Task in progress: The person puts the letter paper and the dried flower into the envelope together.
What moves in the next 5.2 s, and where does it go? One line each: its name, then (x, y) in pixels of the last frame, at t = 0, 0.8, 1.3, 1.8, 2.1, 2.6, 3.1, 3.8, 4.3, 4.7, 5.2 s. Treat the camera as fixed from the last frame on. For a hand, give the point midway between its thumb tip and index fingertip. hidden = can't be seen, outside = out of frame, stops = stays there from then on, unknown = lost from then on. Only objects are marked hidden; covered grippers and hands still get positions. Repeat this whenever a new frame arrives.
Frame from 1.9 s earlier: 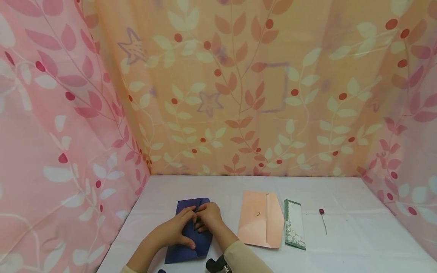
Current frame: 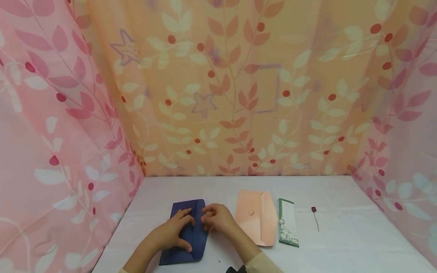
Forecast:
left hand: (193, 240) (196, 234) (199, 232) (214, 234) (227, 233) (243, 232) (251, 224) (258, 226) (261, 230) (259, 232) (257, 229)
right hand: (201, 218) (215, 219) (229, 223) (246, 228) (255, 228) (267, 227) (271, 228) (273, 230) stops

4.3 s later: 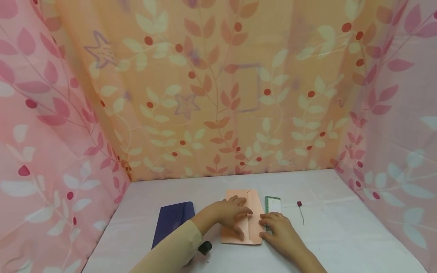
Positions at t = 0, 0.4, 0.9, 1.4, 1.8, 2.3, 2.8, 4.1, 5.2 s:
green-bordered folded letter paper: (274, 208) (274, 208) (274, 208) (274, 208) (274, 208) (274, 208) (274, 208) (279, 217) (278, 219)
right hand: (259, 230) (259, 230) (259, 230) (259, 229) (260, 230) (261, 227) (271, 219) (281, 227) (283, 228)

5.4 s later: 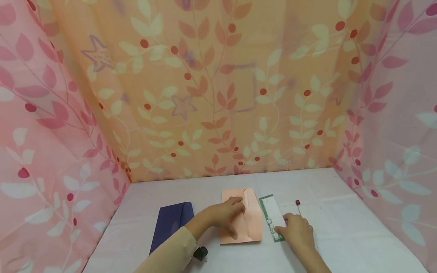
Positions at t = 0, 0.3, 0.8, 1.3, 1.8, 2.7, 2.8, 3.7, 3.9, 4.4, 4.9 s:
green-bordered folded letter paper: (272, 217) (275, 218) (277, 221) (274, 219) (274, 212) (265, 207) (263, 207) (255, 212) (252, 213) stops
right hand: (281, 227) (284, 226) (285, 225) (282, 223) (281, 216) (274, 213) (273, 213) (263, 217) (261, 218) stops

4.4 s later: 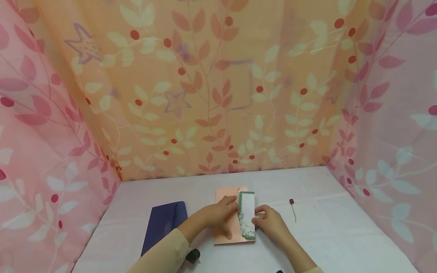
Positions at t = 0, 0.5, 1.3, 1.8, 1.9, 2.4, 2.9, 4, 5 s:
right hand: (254, 217) (252, 217) (247, 215) (245, 214) (245, 214) (243, 212) (240, 214) (238, 212) (237, 213)

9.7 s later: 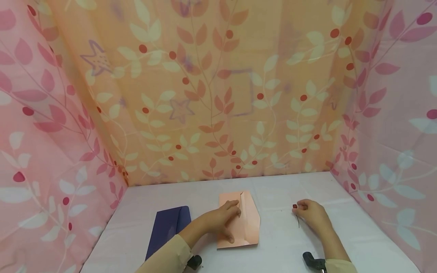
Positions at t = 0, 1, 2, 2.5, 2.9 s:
dried red flower: (297, 213) (296, 210) (298, 205) (300, 202) (295, 198)
right hand: (296, 209) (297, 210) (297, 201) (297, 196) (294, 194)

